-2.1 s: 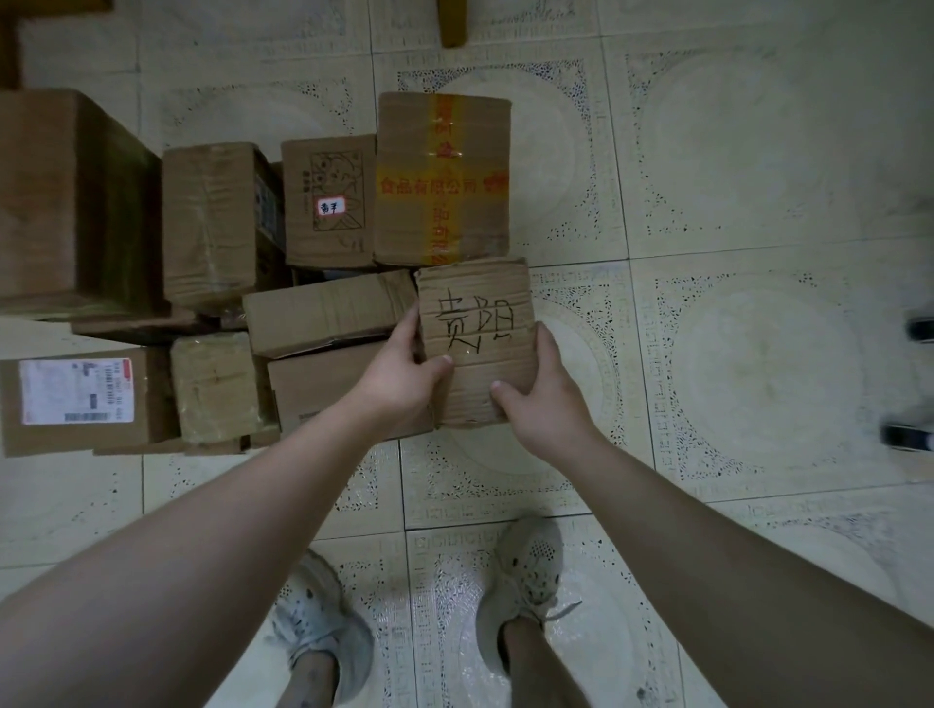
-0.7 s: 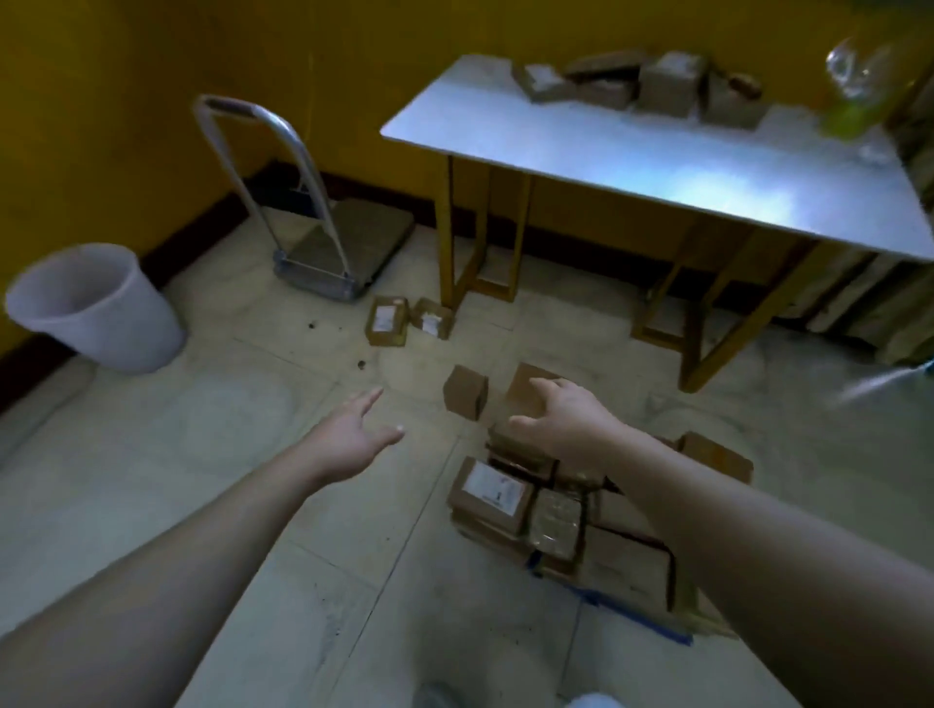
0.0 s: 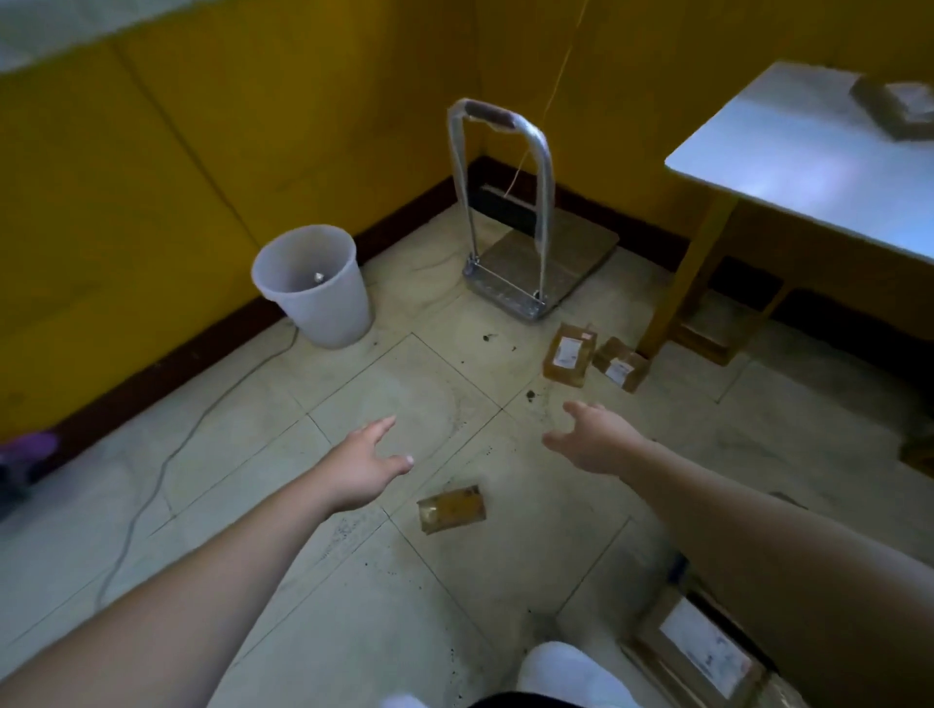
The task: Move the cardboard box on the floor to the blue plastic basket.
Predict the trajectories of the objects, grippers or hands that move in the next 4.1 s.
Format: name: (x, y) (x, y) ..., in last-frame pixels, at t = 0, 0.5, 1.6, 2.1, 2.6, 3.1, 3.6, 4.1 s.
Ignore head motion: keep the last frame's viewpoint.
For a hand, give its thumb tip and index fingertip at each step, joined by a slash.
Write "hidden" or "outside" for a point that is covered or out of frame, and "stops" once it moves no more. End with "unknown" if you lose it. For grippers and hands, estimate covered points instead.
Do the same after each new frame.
long cardboard box with yellow tape and red edge: (451, 508) (451, 508) (444, 440) (489, 454) hidden hidden outside outside
left hand: (413, 454)/(393, 410) (408, 450)/(402, 433) (416, 436)/(409, 422) (430, 448)/(450, 402) outside unknown
right hand: (541, 435)/(563, 398) (496, 447)/(521, 440) (473, 432)/(484, 433) (512, 470)/(611, 495) unknown

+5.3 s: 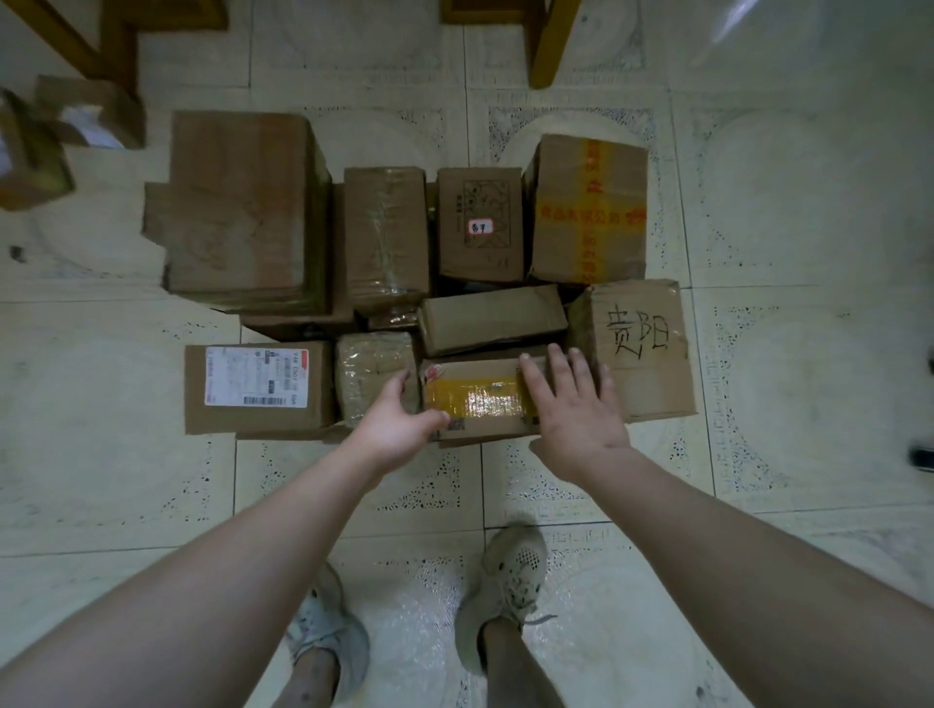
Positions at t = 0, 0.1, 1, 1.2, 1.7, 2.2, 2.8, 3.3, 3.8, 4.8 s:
cardboard box with white label and blue scribble: (156, 213) (156, 213) (156, 213) (156, 213) (156, 213) (156, 213) (156, 213) (156, 213) (156, 213) outside

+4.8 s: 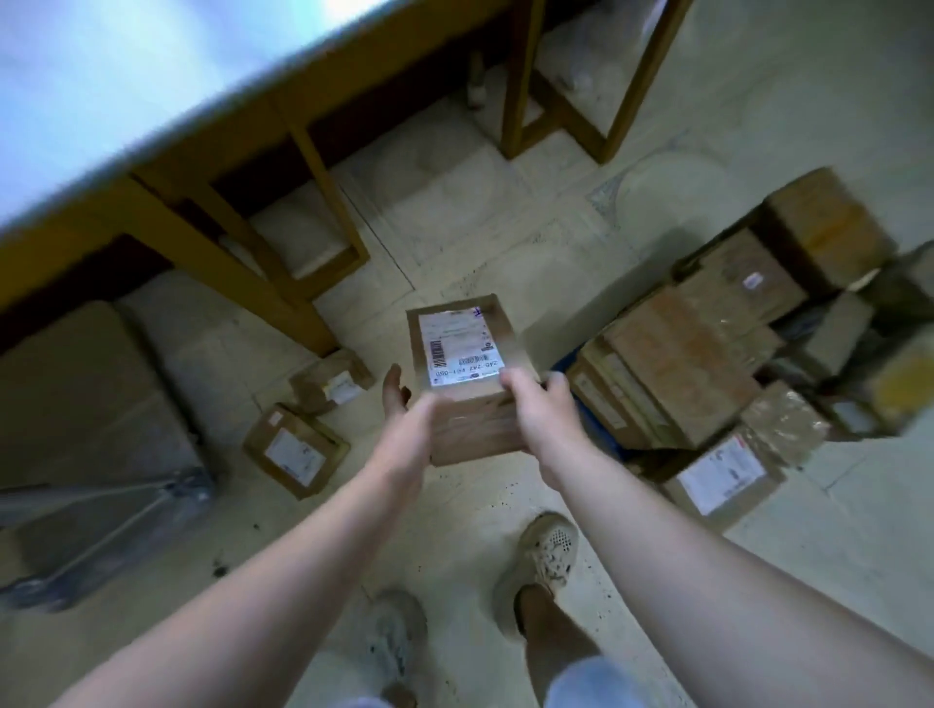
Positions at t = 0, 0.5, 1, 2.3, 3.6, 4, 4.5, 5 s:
cardboard box with white label and blue scribble: (468, 377) (811, 415) hidden outside (787, 258) stops
left hand: (451, 386)/(421, 372) (805, 699)/(718, 318) unknown

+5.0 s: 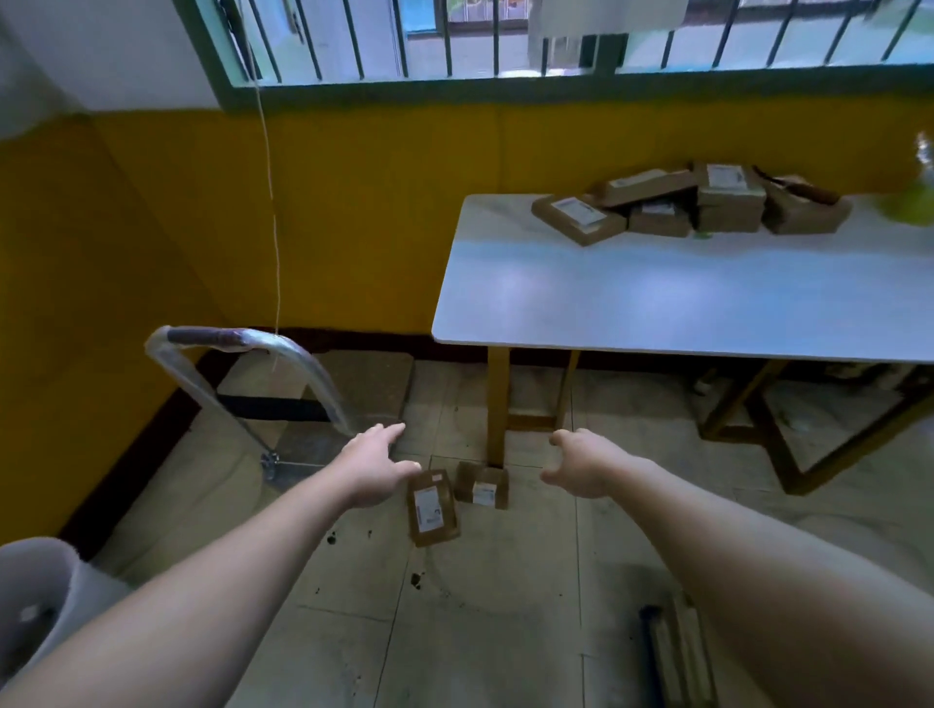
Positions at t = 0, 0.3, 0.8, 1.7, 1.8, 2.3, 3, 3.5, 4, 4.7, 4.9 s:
small clear-taped box with white and yellow label: (482, 486) (482, 486) (482, 486) (488, 496) (487, 494) (462, 449) (420, 391) outside outside hidden outside
left hand: (420, 462)/(401, 418) (426, 421)/(420, 392) (463, 467)/(466, 459) (477, 489)/(468, 480) (474, 487)/(464, 472) (433, 443)/(416, 418) (306, 416)/(271, 332) unknown
right hand: (538, 472)/(549, 435) (504, 432)/(523, 411) (497, 471)/(515, 457) (501, 496)/(514, 498) (502, 496)/(515, 495) (488, 446)/(511, 425) (460, 441)/(537, 353) unknown

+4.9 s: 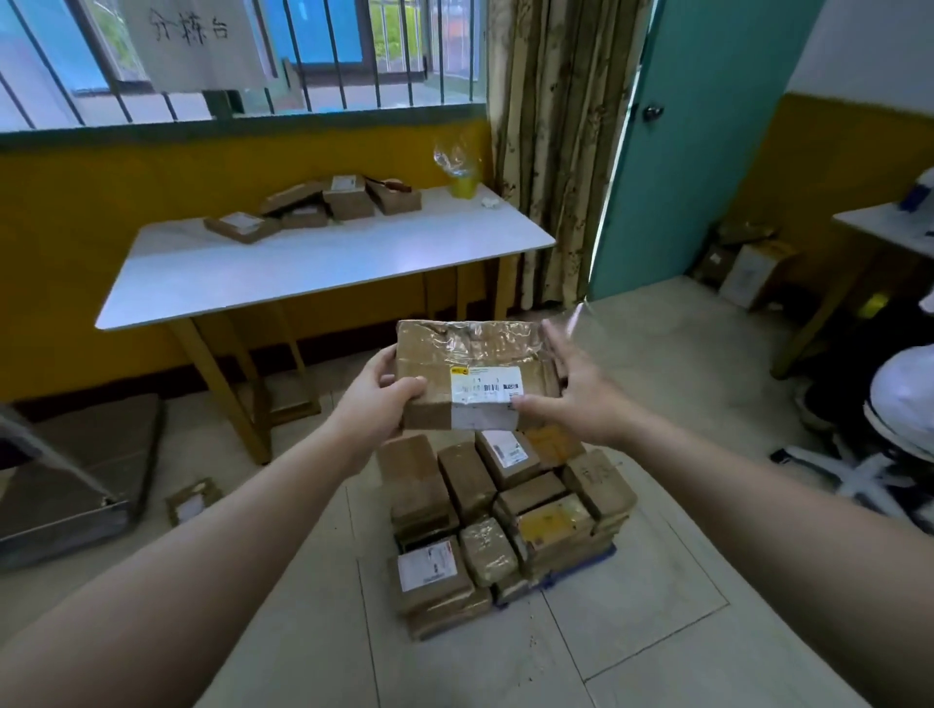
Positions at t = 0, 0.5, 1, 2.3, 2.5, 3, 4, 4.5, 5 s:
small clear-taped box with white and yellow label: (476, 374) (457, 361) (462, 431) (453, 461) stops
left hand: (422, 377)/(403, 342) (433, 340)/(434, 323) (421, 472)/(411, 444) (394, 463)/(377, 445) (336, 437)/(316, 417) (121, 334)/(98, 301) outside outside (123, 506)/(113, 501)
right hand: (508, 401)/(541, 318) (468, 403)/(472, 347) (456, 449)/(470, 425) (428, 437)/(443, 416) (380, 409)/(398, 385) (191, 322)/(231, 291) (95, 304)/(137, 283) (61, 406)/(107, 393) (163, 483)/(191, 466)

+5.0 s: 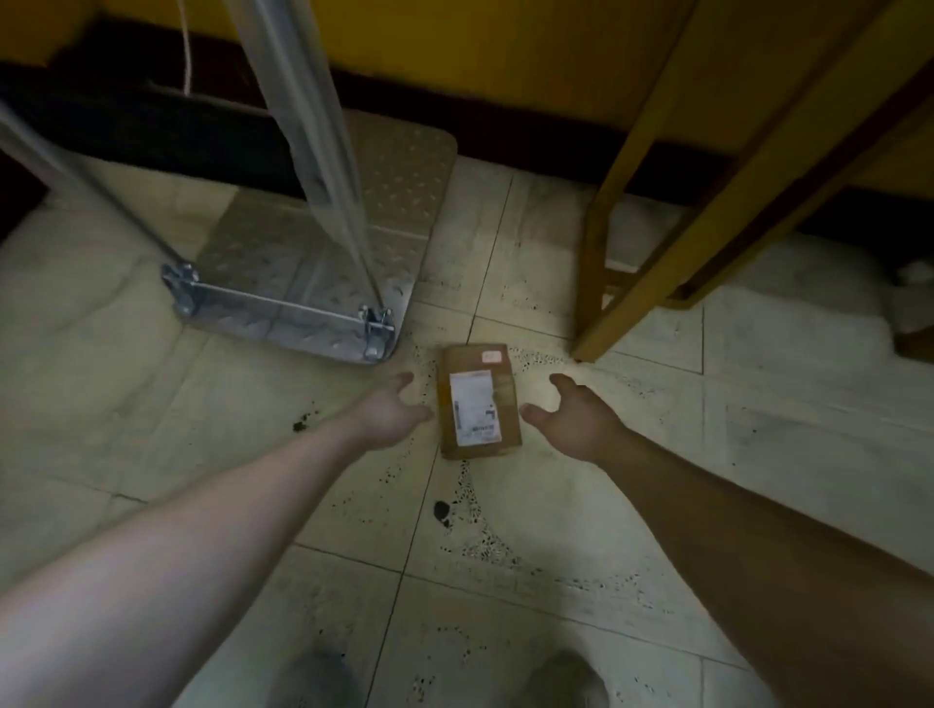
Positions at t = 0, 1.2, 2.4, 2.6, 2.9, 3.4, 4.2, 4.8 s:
flat box with white label and small red-bordered sticker: (479, 400) (463, 435) hidden hidden hidden hidden hidden hidden
left hand: (432, 405)/(408, 368) (434, 470)/(415, 436) unknown
right hand: (516, 399)/(553, 371) (486, 472)/(509, 441) unknown

